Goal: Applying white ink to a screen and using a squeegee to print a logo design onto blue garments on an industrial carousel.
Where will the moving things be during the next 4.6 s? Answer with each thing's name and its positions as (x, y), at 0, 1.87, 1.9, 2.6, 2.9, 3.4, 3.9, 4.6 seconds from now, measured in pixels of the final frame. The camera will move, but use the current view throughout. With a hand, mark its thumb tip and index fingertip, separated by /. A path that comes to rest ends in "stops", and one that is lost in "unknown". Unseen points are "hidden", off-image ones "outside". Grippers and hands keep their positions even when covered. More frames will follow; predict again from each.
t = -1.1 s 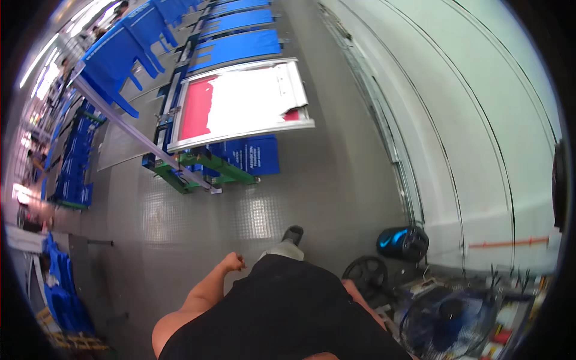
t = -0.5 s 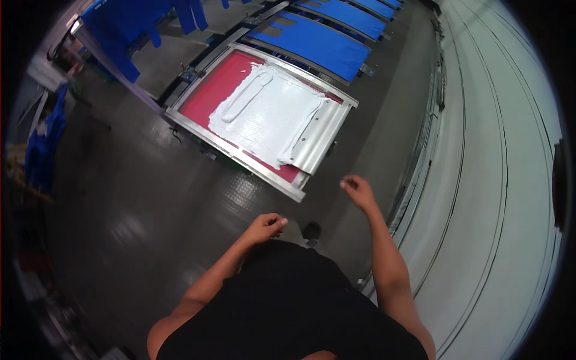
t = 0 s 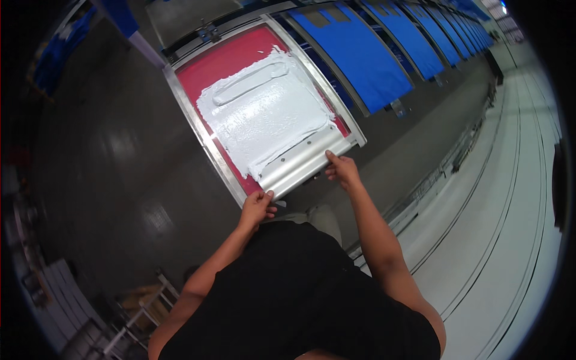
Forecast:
metal-handled squeegee: (301, 164) (301, 148) (302, 147) (238, 73) (262, 100) (292, 141) (256, 94) (251, 86)
left hand: (272, 191)/(273, 199) (318, 181)/(322, 186) (318, 181)/(321, 186) (221, 85)/(208, 69) (237, 133)/(233, 116) (266, 177)/(260, 166) (227, 121)/(225, 115) (224, 113)/(219, 107)
right hand: (327, 153)/(327, 162) (313, 141)/(300, 138) (318, 146)/(304, 142) (267, 55)/(250, 46) (300, 90)/(291, 88) (333, 127)/(321, 122) (293, 81)/(282, 77) (293, 76)/(283, 74)

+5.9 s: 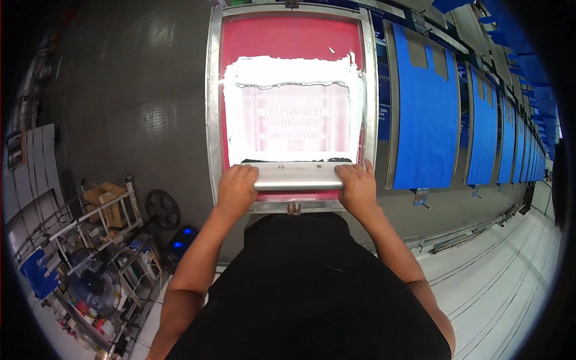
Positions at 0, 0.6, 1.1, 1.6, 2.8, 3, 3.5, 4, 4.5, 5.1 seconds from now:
aluminium printing screen with red mesh: (292, 106) (292, 106) (292, 106) (292, 106) (301, 115) (301, 114) (307, 120) (311, 123) (311, 123) (311, 116)
metal-handled squeegee: (299, 175) (298, 172) (284, 49) (281, 55) (300, 142) (301, 139) (314, 143) (326, 135) (321, 133) (318, 153)
left hand: (249, 178)/(255, 172) (249, 179)/(257, 168) (241, 85)/(226, 65) (297, 218)/(296, 225) (200, 167)/(192, 162) (203, 155)/(197, 147) (217, 165)/(211, 157) (240, 156)/(237, 147) (236, 152)/(233, 146) (264, 175)/(247, 157)
right hand: (348, 180)/(338, 167) (346, 176)/(335, 164) (358, 62)/(340, 45) (324, 57)/(308, 43) (346, 146)/(350, 132) (351, 143)/(354, 131) (367, 149)/(370, 136) (372, 141)/(374, 131) (366, 141)/(369, 129) (377, 164)/(374, 150)

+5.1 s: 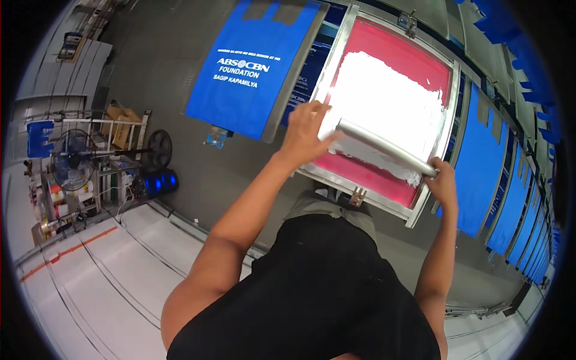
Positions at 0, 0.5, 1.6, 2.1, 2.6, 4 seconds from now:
metal-handled squeegee: (378, 148) (402, 101) (397, 94) (395, 99) (396, 102) (393, 68)
left hand: (334, 133)/(328, 106) (364, 86)/(370, 78) (366, 85)/(362, 75) (360, 88)/(359, 80) (364, 90)/(363, 81) (355, 210)/(350, 216)
right hand: (428, 180)/(430, 165) (439, 128)/(436, 116) (432, 120)/(428, 109) (430, 125)/(425, 113) (430, 129)/(426, 116) (421, 86)/(413, 69)

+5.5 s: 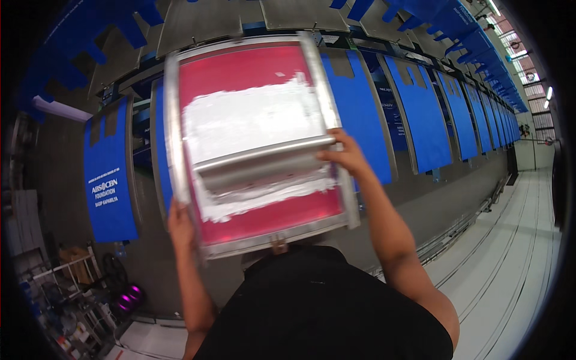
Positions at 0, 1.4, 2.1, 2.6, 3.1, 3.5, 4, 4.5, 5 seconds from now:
aluminium printing screen with red mesh: (255, 142) (340, 132) (340, 127) stops
metal-handled squeegee: (265, 164) (352, 145) (342, 108) (361, 178) (340, 114) (357, 168) (363, 175) (361, 174) (337, 94)
left hand: (180, 206)/(176, 199) (288, 170)/(272, 164) (312, 122)/(315, 110) (327, 195)/(329, 182) (308, 123)/(304, 113) (321, 184)/(324, 171) (328, 186)/(332, 174) (326, 188)/(330, 174) (322, 92)/(311, 74)
right hand: (319, 157)/(323, 144) (389, 142)/(388, 134) (375, 112)/(369, 105) (395, 176)/(387, 168) (375, 115)/(368, 108) (392, 169)/(383, 160) (394, 171)/(386, 163) (396, 172)/(387, 166) (381, 94)/(367, 87)

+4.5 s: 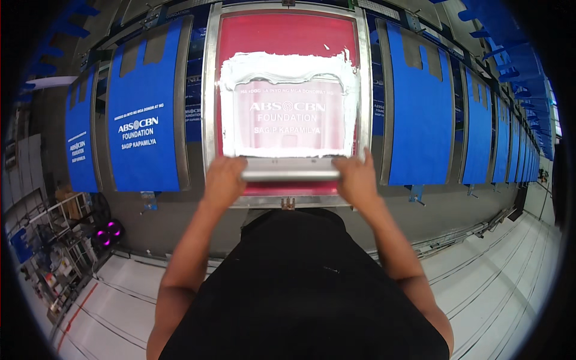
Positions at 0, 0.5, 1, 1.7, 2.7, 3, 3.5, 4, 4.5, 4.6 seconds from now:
aluminium printing screen with red mesh: (287, 103) (287, 103) (287, 103) (288, 100) (363, 111) (413, 120) stops
metal-handled squeegee: (291, 168) (284, 62) (279, 52) (288, 164) (380, 140) (423, 145) (421, 135) (421, 136) (430, 162) (434, 146)
left hand: (240, 176)/(246, 163) (241, 64)/(222, 42) (293, 213)/(292, 221) (294, 208)/(285, 218) (276, 157)/(267, 146) (362, 153)/(348, 145) (358, 147)/(346, 140) (362, 146)/(349, 137) (407, 159)/(407, 153) (411, 145)/(411, 139)
right hand: (346, 176)/(336, 165) (351, 69)/(336, 56) (322, 54)/(308, 40) (331, 169)/(327, 148) (424, 152)/(423, 141) (455, 155)/(453, 146) (451, 144)/(448, 135) (451, 146)/(449, 136) (452, 166)/(448, 157) (455, 155)/(450, 146)

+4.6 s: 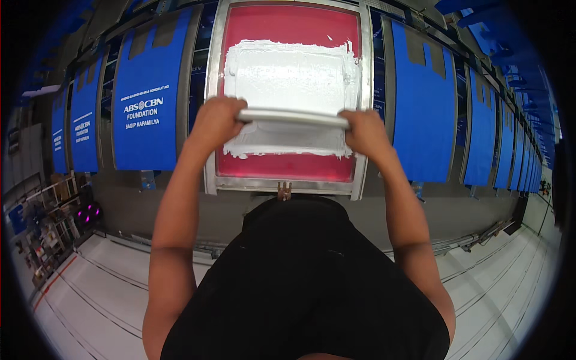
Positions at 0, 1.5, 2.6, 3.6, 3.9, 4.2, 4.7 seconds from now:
metal-handled squeegee: (292, 118) (286, 147) (287, 142) (283, 44) (283, 66) (289, 160) (293, 114)
left hand: (241, 120)/(238, 112) (236, 154)/(240, 138) (236, 147)/(240, 134) (288, 198)/(289, 204) (290, 199)/(289, 210) (290, 195)/(287, 207) (233, 158)/(230, 159)
right hand: (353, 131)/(342, 118) (347, 157)/(336, 142) (347, 152)/(336, 137) (327, 49)/(316, 34) (322, 79)/(309, 64) (317, 166)/(307, 155) (346, 125)/(347, 116)

